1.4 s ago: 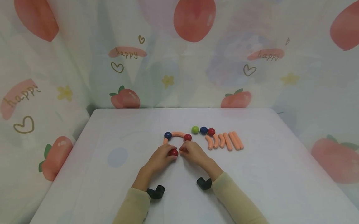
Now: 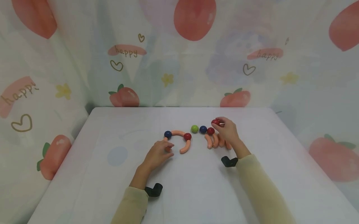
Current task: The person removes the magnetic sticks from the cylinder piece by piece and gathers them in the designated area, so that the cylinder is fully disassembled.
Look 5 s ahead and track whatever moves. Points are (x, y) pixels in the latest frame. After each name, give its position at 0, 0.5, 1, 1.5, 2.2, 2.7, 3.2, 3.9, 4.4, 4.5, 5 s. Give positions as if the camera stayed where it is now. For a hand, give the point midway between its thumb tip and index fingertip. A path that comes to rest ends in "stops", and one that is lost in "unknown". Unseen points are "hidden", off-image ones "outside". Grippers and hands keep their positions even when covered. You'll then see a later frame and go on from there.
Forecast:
red magnetic ball: (215, 123) (218, 129) stops
dark blue magnetic ball: (168, 134) (168, 134) (168, 134) (168, 134) (168, 134) hidden hidden (159, 135) hidden hidden hidden
curved peach magnetic stick: (186, 147) (186, 147) (186, 147) (186, 147) (186, 147) (186, 148) (184, 148) (188, 152) (198, 146) stops
curved peach magnetic stick: (165, 140) (165, 140) (165, 140) (165, 140) (165, 140) (165, 140) (165, 151) (166, 151) (162, 150) stops
left hand: (180, 150) (179, 149) (178, 149) (177, 148) (182, 142) (191, 133) (189, 135) (188, 135) (187, 134) (185, 133) (174, 132)
right hand: (219, 122) (223, 128) (223, 127) (225, 125) (198, 139) (194, 143) (190, 140) (193, 145) (204, 140) stops

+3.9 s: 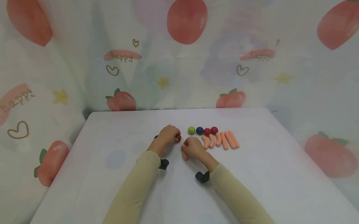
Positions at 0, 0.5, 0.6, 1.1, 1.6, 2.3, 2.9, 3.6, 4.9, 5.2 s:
red magnetic ball: (178, 138) (177, 138) (177, 138) (177, 138) (177, 138) (177, 138) (182, 128) stops
curved peach magnetic stick: (185, 153) (195, 147) (195, 146) (197, 146) stops
curved peach magnetic stick: (172, 134) (172, 134) (172, 134) (172, 134) (167, 136) (168, 137) (168, 140) (167, 140) (167, 143) (169, 143)
curved peach magnetic stick: (162, 153) (160, 152) (160, 152) (160, 152) (160, 152) (159, 154) (157, 157) (157, 157) (152, 153) hidden
left hand: (185, 137) (184, 135) (182, 134) (170, 133) (174, 134) (178, 136) (177, 138) (177, 138) (168, 139) (169, 139)
right hand: (190, 146) (200, 141) (201, 140) (202, 140) (190, 136) (181, 139) (186, 129) (185, 128) (174, 142) (176, 144)

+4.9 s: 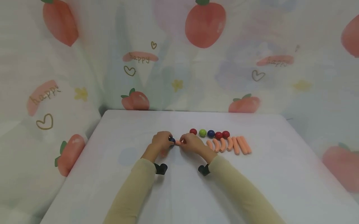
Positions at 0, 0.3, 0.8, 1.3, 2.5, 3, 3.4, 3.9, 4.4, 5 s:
dark blue magnetic ball: (172, 141) (173, 141) (173, 142) (173, 141) (174, 138) (183, 132) (186, 134) stops
curved peach magnetic stick: (179, 143) (181, 144) (196, 139) (199, 144) (201, 149) stops
curved peach magnetic stick: (164, 152) hidden hidden hidden (167, 147) (166, 149) (167, 148) (182, 151) (188, 148) (187, 148)
left hand: (179, 140) (181, 140) (180, 141) (180, 141) (175, 146) (175, 146) (176, 147) (189, 151) (194, 147) (193, 152)
right hand: (185, 143) (187, 145) (203, 141) (207, 145) (181, 137) (188, 131) (189, 131) (196, 132) (211, 131) (248, 140)

